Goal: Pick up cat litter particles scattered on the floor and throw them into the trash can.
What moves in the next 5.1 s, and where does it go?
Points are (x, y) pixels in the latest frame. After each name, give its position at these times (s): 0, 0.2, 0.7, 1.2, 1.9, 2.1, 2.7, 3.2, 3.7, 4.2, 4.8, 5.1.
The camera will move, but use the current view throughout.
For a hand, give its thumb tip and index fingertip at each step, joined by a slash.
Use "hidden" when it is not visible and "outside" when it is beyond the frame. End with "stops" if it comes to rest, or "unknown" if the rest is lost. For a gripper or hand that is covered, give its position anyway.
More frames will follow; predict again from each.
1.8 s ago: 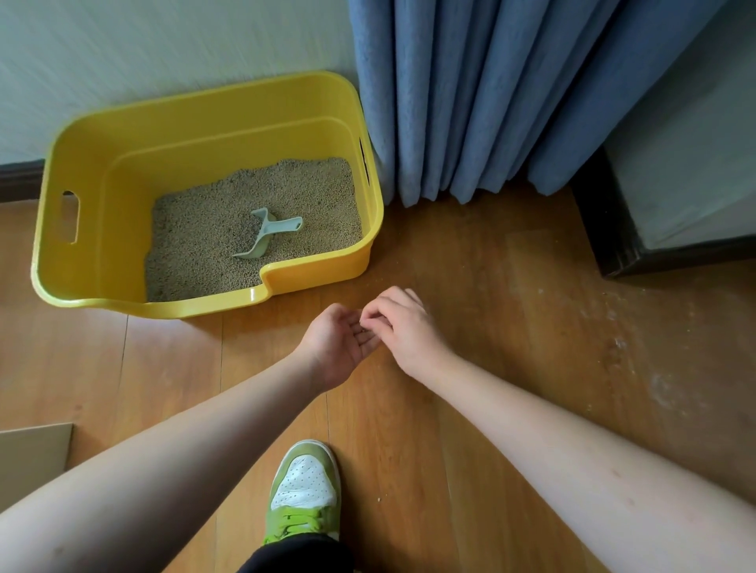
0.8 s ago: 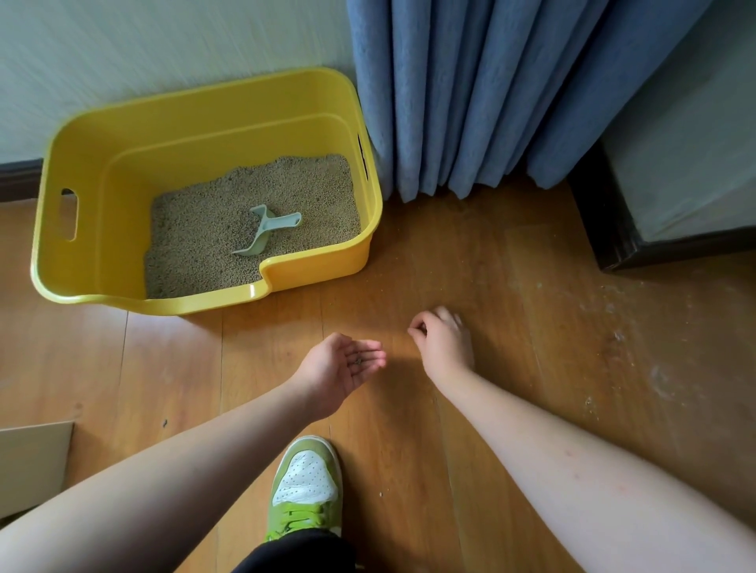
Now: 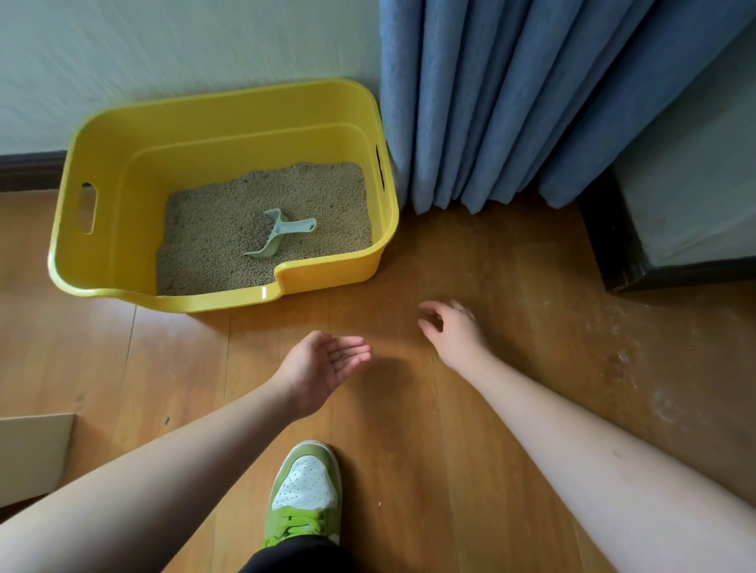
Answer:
gray cat litter particles: (339, 358) (315, 358) (284, 385) (309, 373) (274, 355) (259, 366) (265, 372) (298, 361) (273, 373) (256, 382) (286, 389) (321, 383)
left hand: (332, 340)/(365, 346) (306, 338)/(339, 343) (272, 370)/(307, 369) (297, 360)/(332, 358) (263, 345)/(300, 340) (250, 351)/(285, 348) (251, 355)/(290, 356) (284, 346)/(321, 346) (258, 358)/(296, 356) (240, 365)/(280, 363) (269, 375)/(308, 373) (306, 367)/(345, 371)
right hand: (424, 316)/(422, 303) (402, 305)/(400, 293) (393, 297)/(393, 301) (412, 308)/(408, 297) (348, 310)/(350, 306) (349, 307)/(350, 294) (355, 302)/(354, 306) (357, 309)/(355, 309) (347, 298)/(347, 301) (341, 309)/(341, 306) (352, 311)/(355, 309) (386, 318)/(384, 326)

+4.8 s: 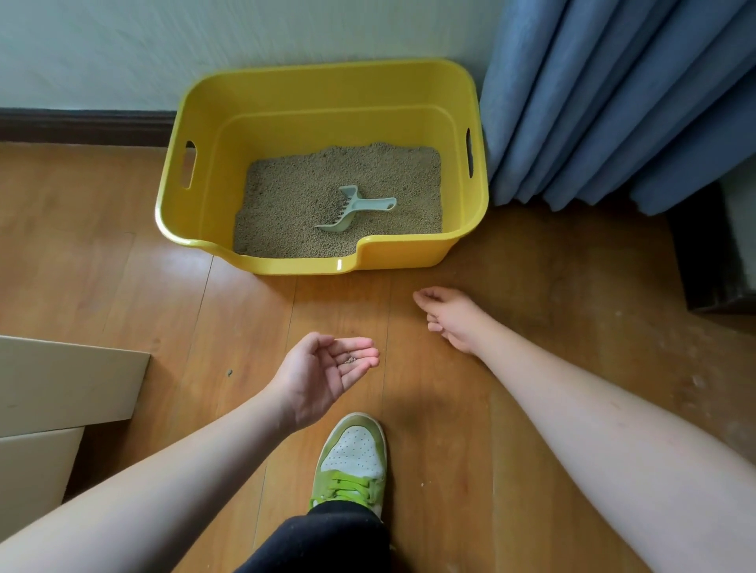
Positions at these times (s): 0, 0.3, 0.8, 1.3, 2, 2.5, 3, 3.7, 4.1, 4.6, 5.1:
gray cat litter particles: (350, 359) (385, 359) (445, 351) (472, 353) (448, 366) (445, 360) (434, 349) (416, 348) (412, 346) (430, 340) (432, 341)
left hand: (335, 344)/(372, 348) (371, 341)/(409, 350) (436, 329)/(474, 346) (463, 333)/(497, 348) (443, 352)/(473, 361) (441, 346)/(471, 354) (427, 338)/(458, 344) (409, 336)/(440, 342) (404, 334)/(435, 339) (421, 327)/(453, 332) (423, 328)/(456, 334)
right hand: (415, 295)/(415, 294) (449, 306)/(446, 314) (512, 346)/(524, 354) (567, 344)/(566, 364) (512, 341)/(514, 341) (511, 347)/(513, 345) (524, 311)/(512, 312) (457, 348)/(457, 339) (458, 339)/(460, 341) (504, 311)/(512, 319) (514, 300)/(510, 307)

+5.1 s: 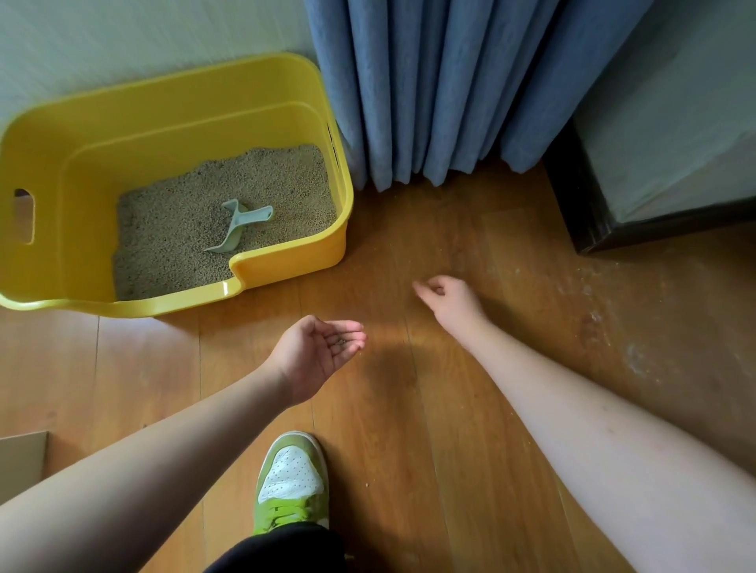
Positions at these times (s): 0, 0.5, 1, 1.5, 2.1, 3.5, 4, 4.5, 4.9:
gray cat litter particles: (340, 343) (326, 342) (327, 343) (348, 345) (355, 349) (346, 342) (359, 344) (334, 348) (318, 350)
left hand: (329, 332)/(363, 329) (316, 332)/(348, 330) (316, 333)/(349, 330) (337, 335)/(371, 333) (344, 337)/(379, 336) (335, 334)/(369, 330) (349, 331)/(382, 333) (324, 336)/(357, 338) (307, 339)/(340, 340)
right hand: (416, 282)/(418, 288) (408, 302)/(409, 299) (411, 285)/(414, 282) (426, 271)/(425, 283) (441, 285)/(433, 314) (418, 286)/(414, 291) (433, 292)/(440, 310) (423, 277)/(420, 270) (423, 275)/(422, 274)

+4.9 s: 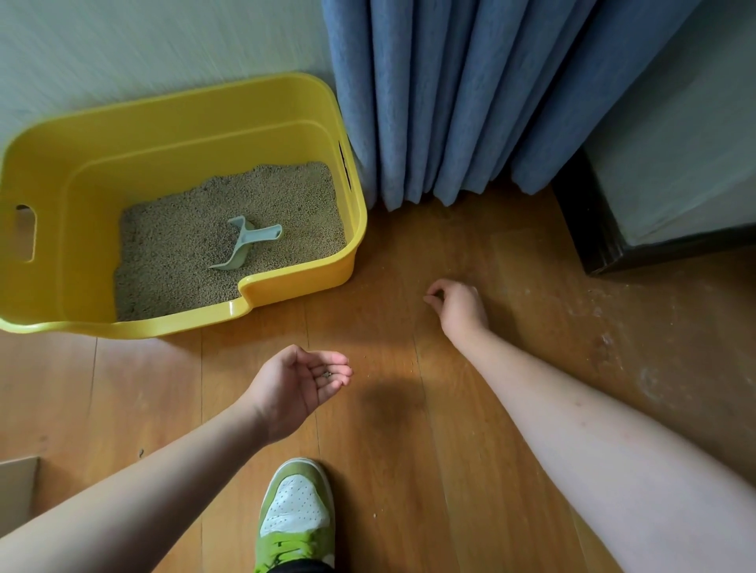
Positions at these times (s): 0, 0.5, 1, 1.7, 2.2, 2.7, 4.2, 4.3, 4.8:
gray cat litter particles: (326, 375) (350, 366) (384, 340) hidden hidden hidden hidden hidden hidden
left hand: (315, 362)/(349, 364) (338, 354)/(374, 354) (369, 328)/(410, 327) unknown
right hand: (432, 295)/(430, 294) (437, 275)/(432, 283) (457, 282)/(457, 292) unknown

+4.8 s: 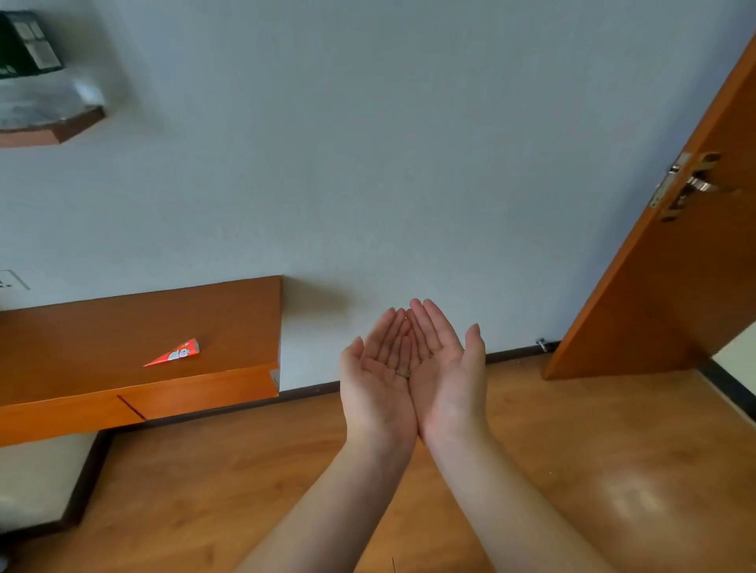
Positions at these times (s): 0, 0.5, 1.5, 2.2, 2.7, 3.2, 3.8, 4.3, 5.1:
gray cat litter particles: (403, 375) (417, 298) (472, 213) (443, 246) (430, 311) (427, 356) (422, 380) hidden hidden
left hand: (364, 338)/(400, 317) (391, 274)/(416, 263) (450, 198)/(465, 192) (422, 236)/(435, 229) (416, 305)/(423, 295) (416, 350)/(421, 341) (411, 373)/(418, 366) (409, 369)/(418, 365) (419, 373)/(414, 363)
right hand: (466, 323)/(416, 303) (459, 263)/(428, 251) (497, 190)/(473, 185) (463, 224)/(443, 221) (446, 292)/(429, 289) (438, 339)/(424, 337) (433, 361)/(420, 362) (424, 364)/(417, 363) (424, 377)/(423, 363)

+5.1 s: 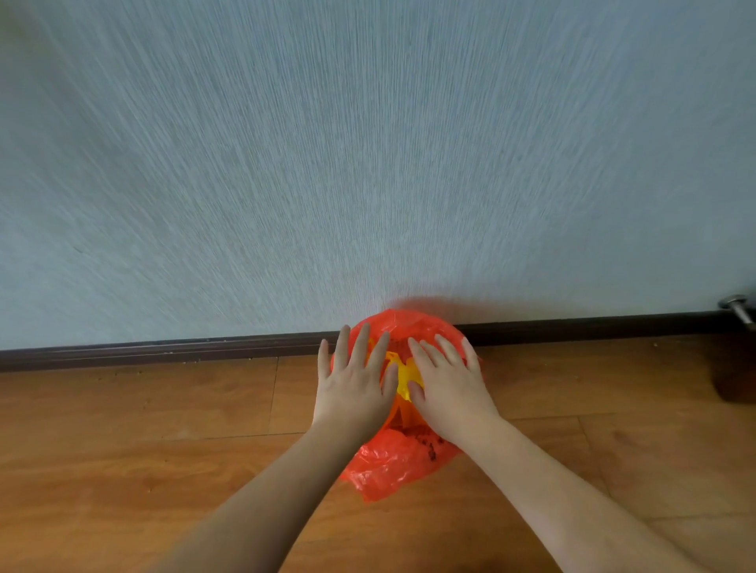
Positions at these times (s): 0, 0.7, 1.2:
left hand: (393, 360)/(385, 325) (379, 392)/(368, 392) (386, 368)/(373, 330)
right hand: (409, 372)/(414, 329) (415, 374)/(427, 374) (415, 368)/(422, 336)

